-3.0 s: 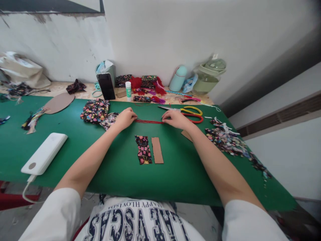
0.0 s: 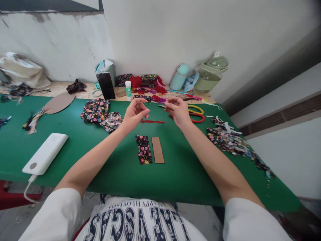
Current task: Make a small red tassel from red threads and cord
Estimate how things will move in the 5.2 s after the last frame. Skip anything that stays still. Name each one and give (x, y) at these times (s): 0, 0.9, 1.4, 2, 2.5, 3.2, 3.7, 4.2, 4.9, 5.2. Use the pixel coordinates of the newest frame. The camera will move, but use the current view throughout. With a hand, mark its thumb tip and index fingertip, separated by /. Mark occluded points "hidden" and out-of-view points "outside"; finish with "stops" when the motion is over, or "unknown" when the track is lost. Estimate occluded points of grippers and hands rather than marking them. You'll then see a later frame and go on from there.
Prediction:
red thread strand: (156, 106) (152, 112) (150, 111) (150, 115) (150, 120) (149, 119) (152, 116) (154, 113) (154, 112) (153, 111)
left hand: (151, 109)/(146, 103) (148, 116)/(149, 110) (137, 113)/(137, 106) (135, 115)/(135, 112) (135, 117)/(136, 116) (135, 115)/(136, 113) (152, 118)/(151, 114) (151, 117)/(151, 114) (149, 116)/(150, 114) (149, 115)/(149, 113)
right hand: (164, 102)/(168, 100) (156, 107)/(159, 111) (163, 108)/(168, 110) (165, 115)/(166, 117) (164, 119)/(165, 122) (166, 117)/(162, 118) (154, 115)/(159, 109) (157, 110)/(161, 102) (158, 107)/(161, 104) (160, 105)/(162, 104)

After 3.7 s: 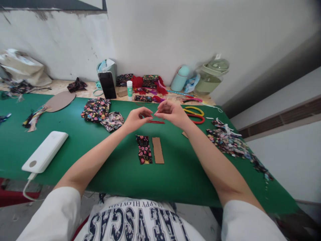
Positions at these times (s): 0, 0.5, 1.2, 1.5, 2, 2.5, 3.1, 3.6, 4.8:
red thread strand: (152, 116) (154, 114) (155, 112) (154, 111) (151, 114) (153, 111) (139, 102) (139, 102) (152, 109)
left hand: (153, 118)/(152, 114) (152, 118)/(152, 114) (150, 117)/(151, 114) (150, 115)/(150, 113) (151, 114)/(149, 113) (148, 111)/(146, 109) (140, 103)/(138, 101) (138, 102)/(136, 100) (148, 115)/(148, 113)
right hand: (155, 116)/(160, 109) (158, 110)/(162, 103) (159, 107)/(162, 105) (161, 106)/(163, 105) (153, 117)/(153, 111) (157, 110)/(158, 109) (140, 102)/(139, 102) (141, 102)/(140, 102) (157, 101)/(157, 99)

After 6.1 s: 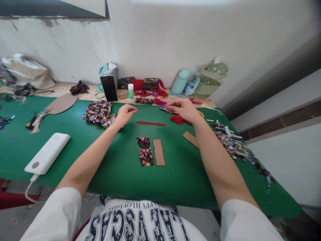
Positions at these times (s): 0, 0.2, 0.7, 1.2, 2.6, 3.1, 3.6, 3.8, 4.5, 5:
red thread strand: (151, 109) (151, 115) (150, 121) hidden hidden hidden hidden hidden hidden hidden
red thread strand: hidden hidden hidden hidden hidden hidden (180, 104) (185, 101) (159, 114) (154, 117)
left hand: (136, 111)/(137, 111) (136, 115)/(136, 115) (134, 117)/(137, 118) (131, 117)/(137, 116) (132, 116)/(137, 115) (132, 116)/(137, 115) (132, 115)/(138, 115) (132, 115)/(138, 115) (153, 115)/(153, 109) (159, 115)/(156, 115)
right hand: (165, 108)/(166, 108) (166, 115)/(169, 115) (166, 121)/(165, 123) (167, 121)/(164, 124) (169, 115)/(169, 116) (170, 112)/(170, 113) (184, 94)/(186, 92) (189, 89)/(191, 88) (165, 102)/(168, 100) (156, 111)/(158, 106)

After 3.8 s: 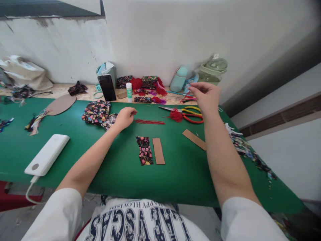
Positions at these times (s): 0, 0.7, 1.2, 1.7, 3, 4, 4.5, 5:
red thread strand: (184, 98) (157, 112) (153, 116) (152, 117) (152, 117) (158, 104) (151, 114) (151, 120)
left hand: (131, 115)/(137, 114) (152, 114)/(152, 107) (157, 113)/(154, 114) (157, 111)/(155, 114) (158, 113)/(155, 116) (145, 110)/(145, 113) (139, 115)/(140, 116) (140, 119)/(141, 120)
right hand: (188, 86)/(190, 85) (163, 100)/(166, 98) (154, 109)/(157, 104) (155, 109)/(157, 103) (155, 108)/(158, 104) (171, 96)/(174, 94) (162, 113)/(164, 111) (163, 120)/(161, 120)

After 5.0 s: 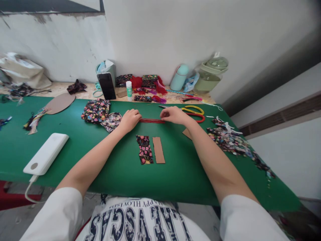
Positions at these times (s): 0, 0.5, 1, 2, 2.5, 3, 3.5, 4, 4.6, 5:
left hand: (140, 118)/(141, 119) (139, 113)/(141, 109) (110, 94)/(100, 89) (111, 97)/(106, 98) (111, 99)/(107, 97) (112, 96)/(107, 97) (111, 94)/(107, 95) (101, 83)/(97, 80) (105, 82)/(100, 73) (104, 79)/(100, 73)
right hand: (163, 119)/(161, 119) (161, 118)/(163, 119) (163, 108)/(165, 111) stops

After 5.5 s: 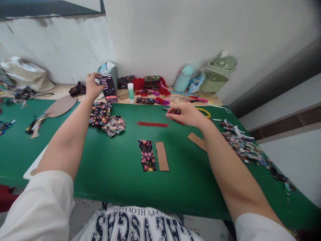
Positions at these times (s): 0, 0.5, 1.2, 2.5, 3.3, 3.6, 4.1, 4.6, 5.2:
left hand: (107, 86)/(101, 76) (107, 85)/(101, 76) (104, 82)/(101, 77) (106, 83)/(100, 77) (103, 80)/(100, 77) (105, 82)/(99, 77) (108, 86)/(100, 76) (108, 88)/(100, 81) (113, 90)/(101, 77)

